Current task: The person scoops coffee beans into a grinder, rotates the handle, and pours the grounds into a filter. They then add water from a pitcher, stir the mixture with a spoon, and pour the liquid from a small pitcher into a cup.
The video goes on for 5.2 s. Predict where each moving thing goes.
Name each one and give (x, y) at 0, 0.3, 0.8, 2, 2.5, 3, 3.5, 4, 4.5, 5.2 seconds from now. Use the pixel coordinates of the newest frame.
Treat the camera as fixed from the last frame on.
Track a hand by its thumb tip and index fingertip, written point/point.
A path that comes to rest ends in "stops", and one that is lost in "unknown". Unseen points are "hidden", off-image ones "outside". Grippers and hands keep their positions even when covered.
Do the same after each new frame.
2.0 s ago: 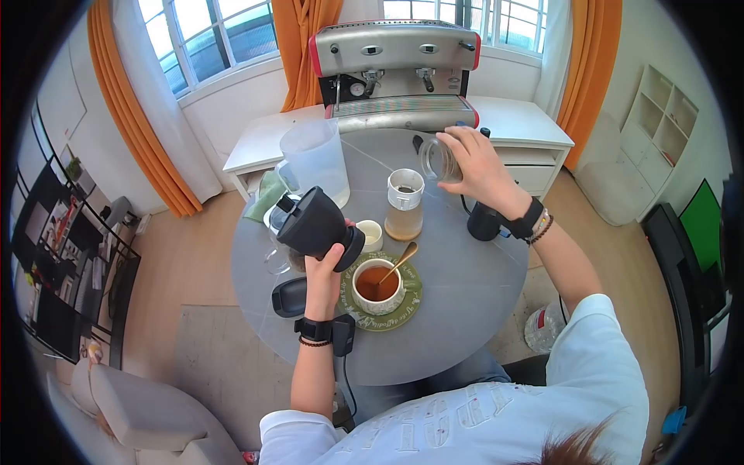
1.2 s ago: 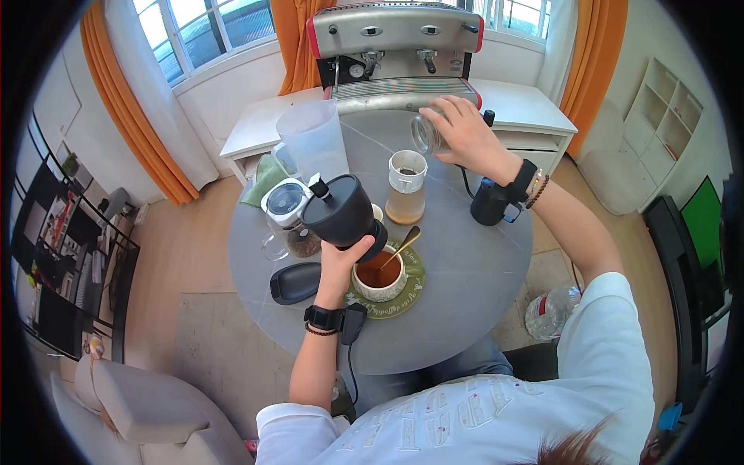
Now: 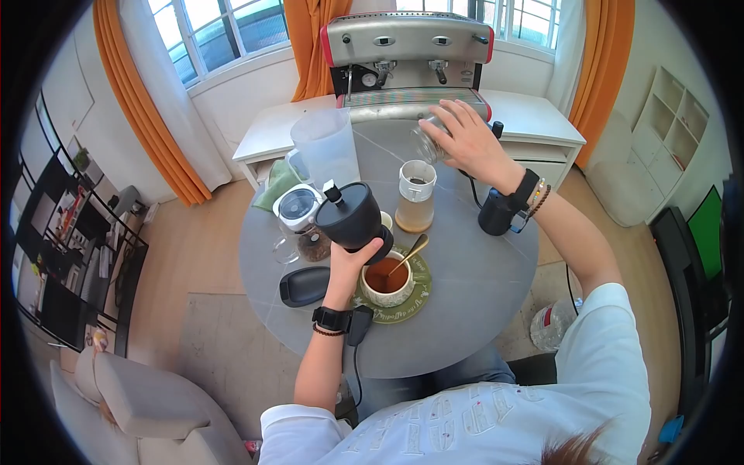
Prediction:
black coffee grinder top: (352, 220) (354, 220) (360, 222) (360, 221) (361, 220) (362, 219) (361, 219) (344, 218) (393, 167) (432, 188)
glass grinder jar for coffee grounds: (431, 139) (436, 130) (437, 133) (425, 134) (426, 138) (421, 131) (424, 137) (473, 165) (453, 229) (462, 241)
left hand: (380, 240)/(369, 222) (384, 242)/(372, 221) (389, 245)/(374, 222) (388, 244)/(364, 215) (390, 245)/(363, 215) (390, 244)/(365, 216) (390, 244)/(365, 216) (373, 237)/(362, 220) (425, 186)/(410, 163) (474, 220)/(448, 192)
right hand: (450, 153)/(426, 120) (452, 149)/(427, 115) (455, 153)/(431, 114) (449, 146)/(414, 122) (444, 140)/(411, 128) (441, 134)/(410, 117) (446, 150)/(410, 127) (481, 169)/(472, 142) (439, 261)/(454, 194) (437, 257)/(475, 203)

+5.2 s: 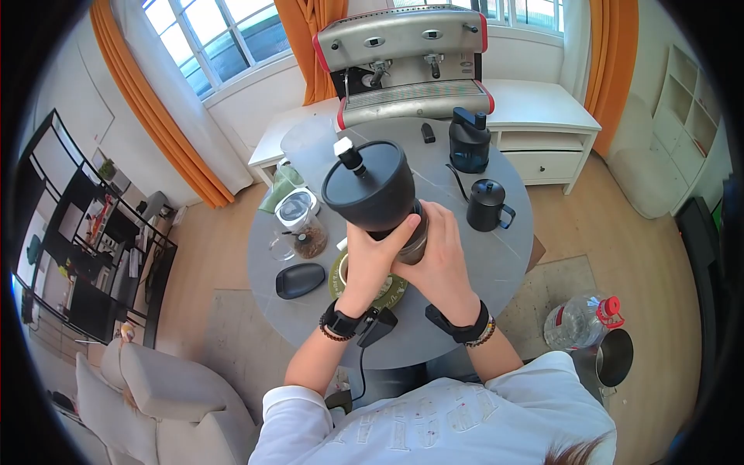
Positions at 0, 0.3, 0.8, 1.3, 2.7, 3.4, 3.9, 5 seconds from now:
black coffee grinder top: (372, 192) (367, 198) (387, 201) (389, 211) (416, 293) (448, 192) (453, 196) (428, 175)
glass grinder jar for coffee grounds: (412, 241) (412, 243) (407, 266) (415, 265) hidden (442, 235) (447, 237) (438, 213)
left hand: (413, 220)/(393, 194) (418, 232)/(376, 203) (402, 275)/(381, 211) (385, 292)/(369, 226) (399, 349)/(403, 272) (305, 237)/(315, 228) (306, 244)/(317, 245) (313, 246)/(323, 243)
right hand: (390, 256)/(422, 202) (393, 251)/(429, 203) (384, 287)/(404, 221) (389, 281)/(424, 217) (424, 353)/(412, 272) (432, 238)/(456, 207) (456, 246)/(473, 219) (511, 199)/(506, 214)

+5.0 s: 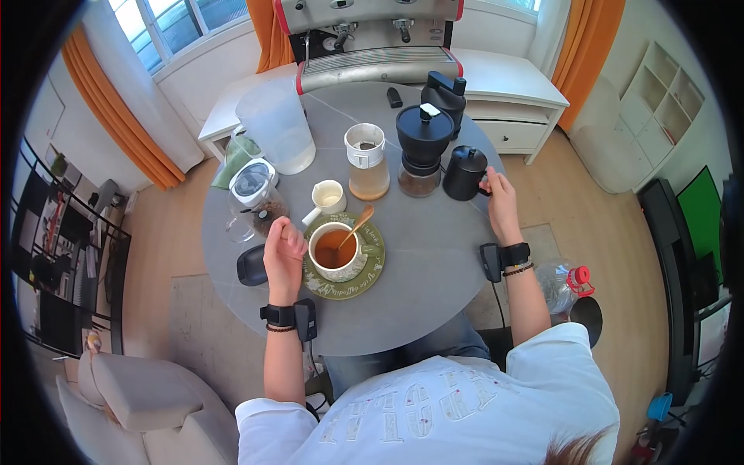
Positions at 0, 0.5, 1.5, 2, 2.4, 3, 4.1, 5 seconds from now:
black gooseneck kettle: (465, 173) (520, 125) (434, 119) (436, 118) (429, 117) (440, 124) (492, 169) (430, 138)
right hand: (492, 168)/(485, 183) (569, 129)/(555, 148) (446, 75)/(466, 103) (444, 75)/(465, 105) (439, 75)/(457, 103) (448, 78)/(466, 110) (539, 156)/(537, 180) (451, 108)/(461, 134)

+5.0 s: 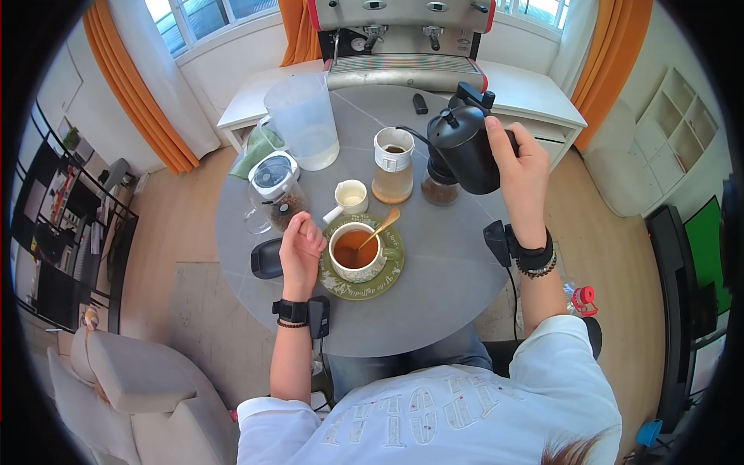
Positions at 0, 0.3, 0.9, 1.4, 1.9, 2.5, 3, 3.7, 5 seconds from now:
black gooseneck kettle: (467, 149) (468, 150) (462, 146) (462, 151) (484, 129) (532, 171) (496, 192) stops
gold spoon: (379, 229) (379, 229) (379, 229) (379, 229) (379, 229) (379, 229) (379, 229) (379, 229) (370, 202)
right hand: (490, 122)/(495, 148) (485, 117)/(493, 145) (475, 114)/(488, 143) (476, 113)/(487, 144) (534, 113)/(522, 142) (567, 183)/(560, 202) (528, 193)/(525, 207) (491, 202)/(487, 195) (395, 179)/(397, 176)

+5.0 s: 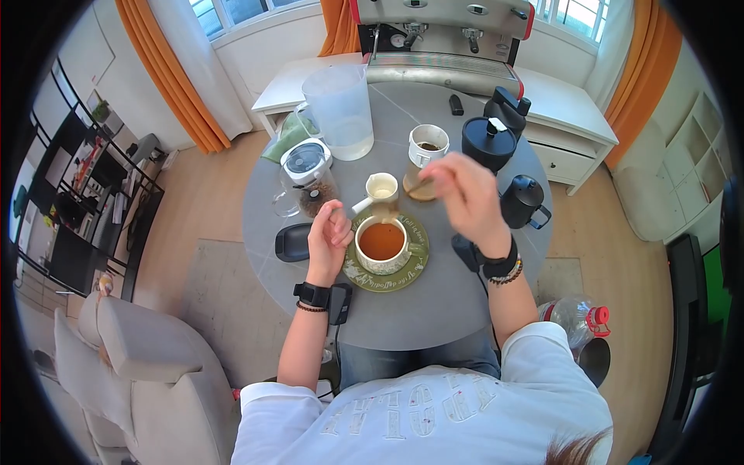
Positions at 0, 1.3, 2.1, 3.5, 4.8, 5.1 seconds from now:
gold spoon: (402, 195) (437, 130) stops
left hand: (328, 207)/(340, 204) (439, 170)/(407, 114) stops
right hand: (429, 174)/(432, 172) (433, 109)/(438, 108) (433, 104)/(439, 107) stops

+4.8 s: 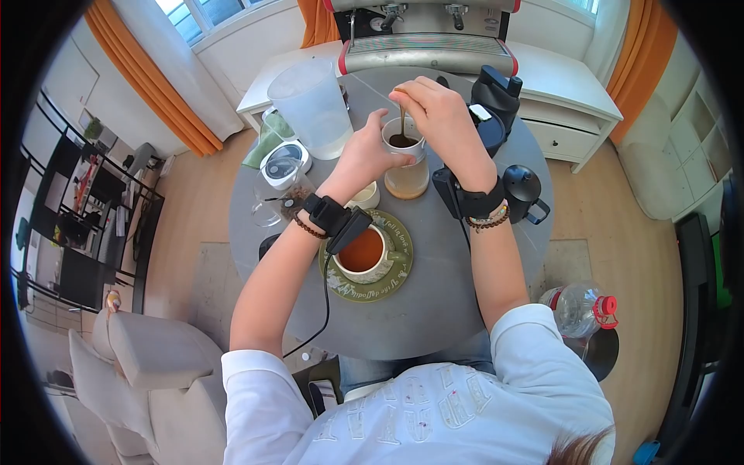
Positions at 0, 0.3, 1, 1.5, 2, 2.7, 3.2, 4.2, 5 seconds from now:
right hand: (401, 98)/(403, 98) (403, 95)/(408, 97) (404, 94)/(410, 96) (404, 93)/(411, 96) (404, 93)/(413, 99) (409, 88)/(415, 92) (412, 87)/(419, 95) (402, 92)/(410, 95) (399, 96)/(407, 100)

